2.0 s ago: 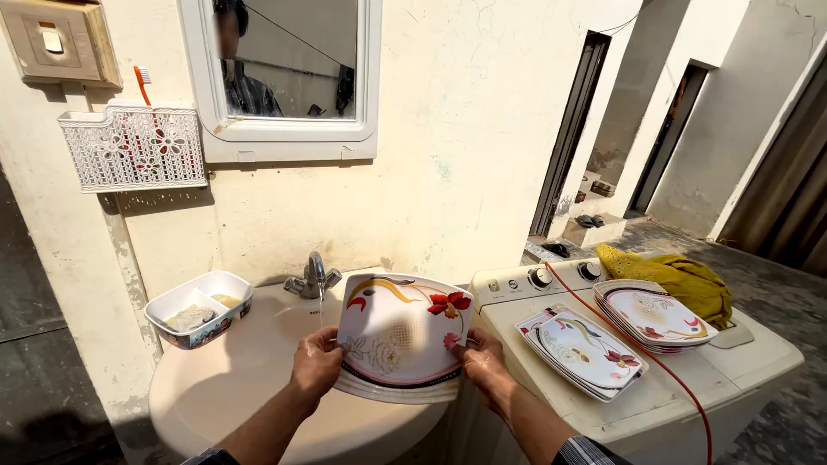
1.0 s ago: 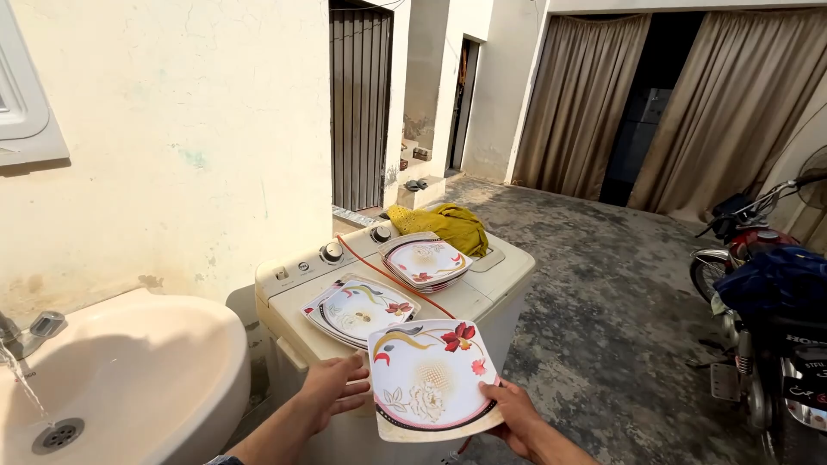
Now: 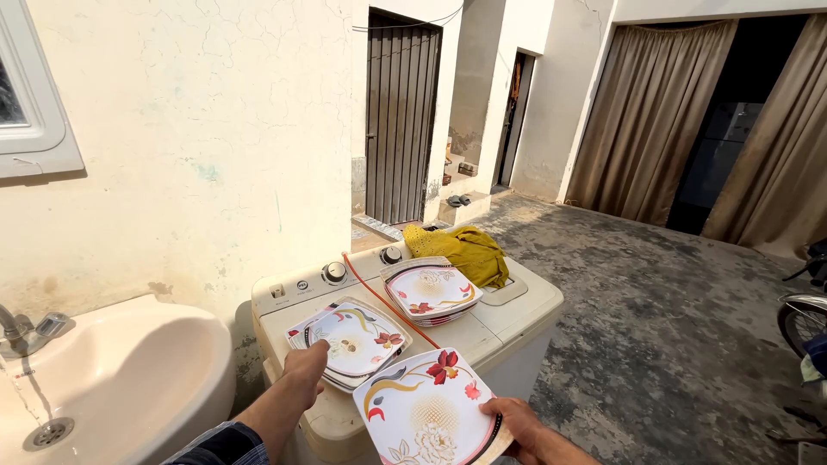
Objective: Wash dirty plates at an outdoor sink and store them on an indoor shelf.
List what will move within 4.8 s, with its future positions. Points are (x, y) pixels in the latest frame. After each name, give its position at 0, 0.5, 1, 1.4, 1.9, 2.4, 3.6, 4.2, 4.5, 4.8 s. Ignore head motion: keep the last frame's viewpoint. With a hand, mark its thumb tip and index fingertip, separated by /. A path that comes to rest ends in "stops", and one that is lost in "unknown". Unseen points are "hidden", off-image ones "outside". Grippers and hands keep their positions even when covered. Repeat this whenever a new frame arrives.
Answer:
square floral plate: (430, 413) (398, 409) (389, 406) (369, 415) (369, 368) (423, 354) (392, 350) (350, 341) (375, 338) (372, 333)
stained square floral plate: (354, 340) (356, 345) (358, 351) (344, 354) (308, 346) (318, 364) (376, 437) (361, 424) (342, 385) (340, 382)
left hand: (325, 344)/(311, 357) (315, 355)/(296, 345) (323, 356)/(303, 341) (307, 350)/(311, 357) (290, 341)/(288, 343) (267, 338)/(266, 352) (352, 372)/(359, 391) (314, 368)/(323, 382) (282, 348)/(293, 357) (281, 351)/(286, 365)
right hand: (484, 405)/(480, 411) (459, 404)/(456, 419) (455, 406)/(450, 412) (446, 424)/(445, 416) (447, 386)/(440, 357) (499, 343)/(472, 341) (435, 324)/(424, 332) (410, 362)/(412, 351) (426, 364)/(426, 359) (415, 353)/(408, 354)

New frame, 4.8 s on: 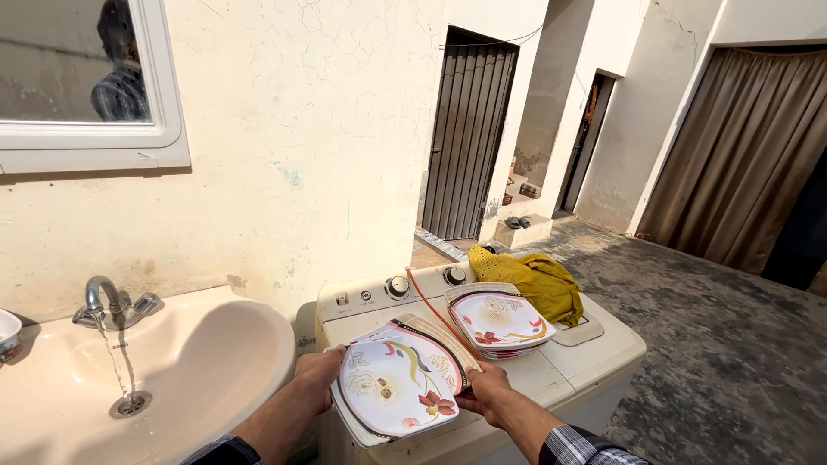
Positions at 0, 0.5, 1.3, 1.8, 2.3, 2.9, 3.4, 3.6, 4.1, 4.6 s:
square floral plate: (433, 340) (434, 338) (407, 392) (403, 397) (403, 397) hidden hidden hidden hidden hidden
stained square floral plate: (395, 384) (395, 375) (411, 362) (420, 363) (436, 365) (423, 361) stops
square floral plate: (499, 316) (499, 316) (499, 316) (499, 316) (499, 316) (499, 316) (496, 306) (496, 305) (506, 308) (437, 287)
left hand: (342, 344)/(344, 359) (341, 338)/(343, 352) (363, 335)/(363, 340) (392, 329)/(356, 341) (417, 335)/(378, 341) (481, 332)/(475, 340) (469, 328)/(454, 337) (471, 326)/(458, 334) (468, 334)/(464, 339) (398, 324)/(395, 320)
right hand: (468, 367)/(460, 367) (464, 372)/(477, 371) (447, 386)/(446, 393) (454, 387)/(461, 391) (476, 389)/(476, 389) (545, 352)/(544, 349) (535, 330)/(543, 327) (537, 332)/(542, 330) (544, 335)/(553, 335) (474, 318)/(473, 305)

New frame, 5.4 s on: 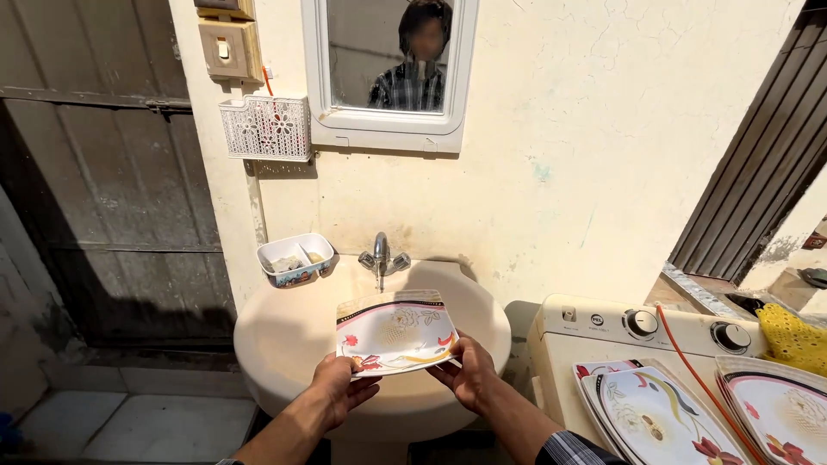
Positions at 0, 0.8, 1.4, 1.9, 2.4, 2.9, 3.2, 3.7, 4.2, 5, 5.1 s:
square floral plate: (395, 332) (389, 328) (342, 313) (381, 333) (355, 322) (320, 311) (313, 309) (324, 306) (319, 322) (356, 318) (366, 318)
gray scrubbing cloth: (284, 264) (284, 264) (284, 264) (284, 264) (284, 264) (284, 264) (268, 266) (275, 239) (308, 272) (386, 307) (384, 291)
left hand: (357, 366)/(360, 356) (347, 356)/(352, 344) (307, 344)/(307, 337) (340, 355)/(340, 347) (321, 340)/(323, 341) (289, 334)/(282, 328) (299, 331)/(299, 339) (293, 336)/(300, 334) (280, 319)/(290, 326) (313, 307)/(335, 314) (323, 304)/(344, 315)
right hand: (453, 350)/(444, 329) (442, 352)/(437, 338) (395, 330)/(397, 324) (440, 359)/(437, 352) (392, 292)/(399, 292) (273, 271)/(276, 260) (275, 283)/(277, 265) (285, 227)/(287, 228) (320, 261)/(321, 260) (407, 330)/(390, 305) (396, 314)/(387, 284)

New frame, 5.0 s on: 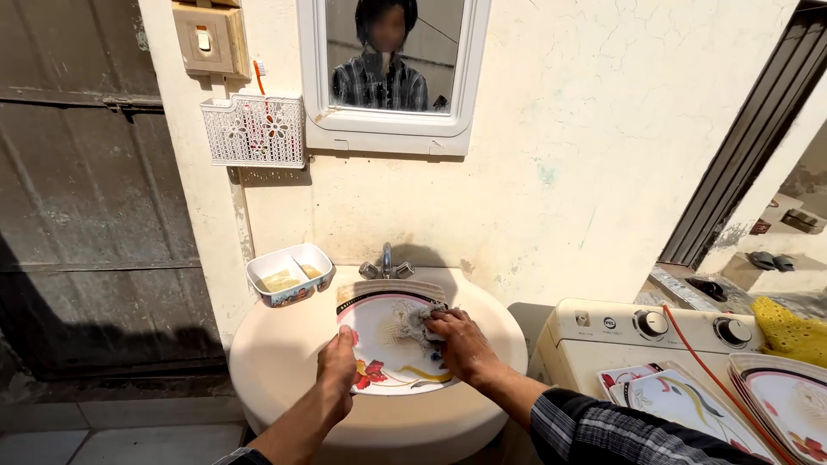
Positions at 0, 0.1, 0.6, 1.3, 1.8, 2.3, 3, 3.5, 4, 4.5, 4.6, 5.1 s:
square floral plate: (395, 338) (407, 339) (416, 330) (421, 325) (425, 330) (406, 308) (428, 307) (420, 302) (424, 317) (431, 311) (426, 304) (421, 320)
gray scrubbing cloth: (424, 324) (422, 308) (411, 296) (406, 286) (405, 283) (423, 295) (385, 289) (382, 298) (440, 267) (389, 255) (415, 256) (427, 264)
left hand: (344, 328)/(364, 333) (355, 325)/(375, 334) (363, 312)/(380, 322) (388, 322)/(389, 315) (392, 326)/(395, 312) (380, 312)/(378, 302) (373, 281)/(391, 303) (368, 275)/(387, 293) (382, 312)/(382, 317) (401, 308)/(403, 322) (395, 302)/(400, 320) (397, 320)/(400, 331)
right hand: (445, 346)/(424, 320) (432, 330)/(420, 299) (423, 318)/(415, 290) (421, 302)/(397, 280) (418, 296)/(402, 283) (423, 306)/(417, 292) (393, 306)/(395, 285) (395, 313)/(386, 285) (448, 282)/(433, 267) (400, 273)/(390, 266) (416, 273)/(405, 262) (431, 271)/(420, 259)

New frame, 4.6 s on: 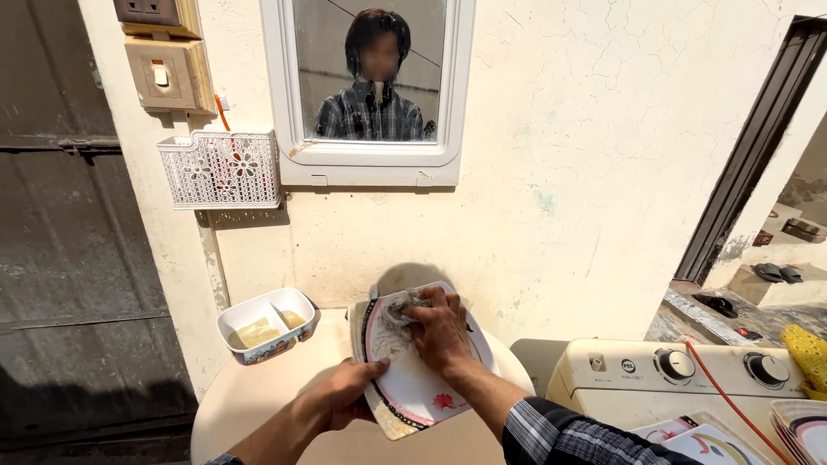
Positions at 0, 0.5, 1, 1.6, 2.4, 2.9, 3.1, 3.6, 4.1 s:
square floral plate: (420, 362) (416, 380) (425, 382) (415, 393) (394, 386) (414, 380) (398, 370) (402, 375) (396, 394)
gray scrubbing cloth: (404, 309) (418, 317) (383, 319) (379, 326) (365, 314) (355, 317) (407, 305) (418, 304) (368, 309)
left hand: (384, 362)/(392, 381) (388, 383)/(392, 395) (395, 388)/(396, 400) (380, 392)/(364, 406) (376, 340)/(370, 353) (366, 344)/(368, 345) (356, 333)/(359, 351) (353, 347)/(355, 363) (387, 347)/(388, 350)
right hand: (406, 328)/(394, 316) (423, 325)/(410, 312) (392, 332)/(377, 312) (398, 332)/(388, 317) (382, 312)/(376, 300) (374, 323)/(351, 301) (425, 323)/(411, 292) (429, 312)/(437, 290) (384, 302)/(377, 291)

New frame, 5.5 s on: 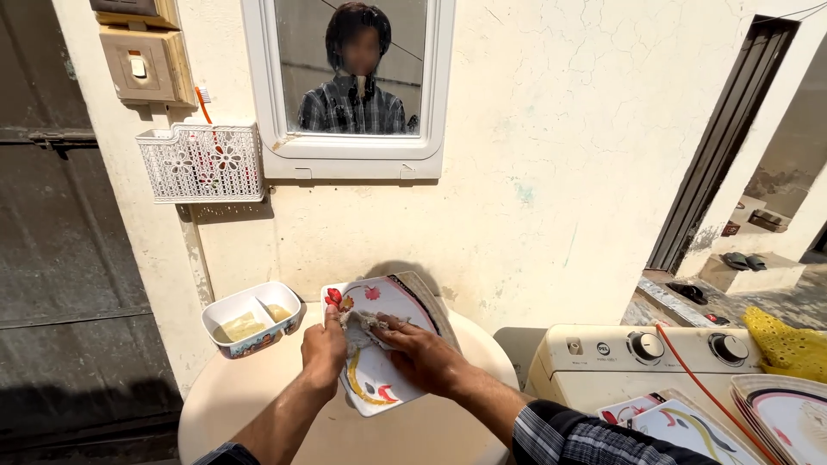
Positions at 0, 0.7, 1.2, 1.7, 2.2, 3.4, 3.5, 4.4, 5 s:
square floral plate: (390, 342) (435, 349) (455, 326) (433, 337) (414, 325) (419, 359) (423, 373) (425, 375) (380, 410)
gray scrubbing cloth: (367, 327) (488, 326) (483, 297) (410, 280) (386, 318) (454, 295) (420, 297) (387, 346) (472, 421)
left hand: (336, 304)/(347, 341) (404, 334)/(373, 306) (447, 358)/(454, 347) (391, 286)/(411, 293) (354, 283)/(389, 293) (356, 314)/(379, 319) (359, 316)/(387, 325) (356, 328)/(385, 332) (300, 375)/(330, 376)
right hand: (390, 357)/(372, 330) (474, 321)/(471, 324) (478, 299)/(461, 308) (412, 290)/(413, 274) (394, 334)/(382, 306) (451, 301)/(447, 287) (411, 309)/(405, 295) (387, 368)/(377, 339) (424, 365)/(422, 377)

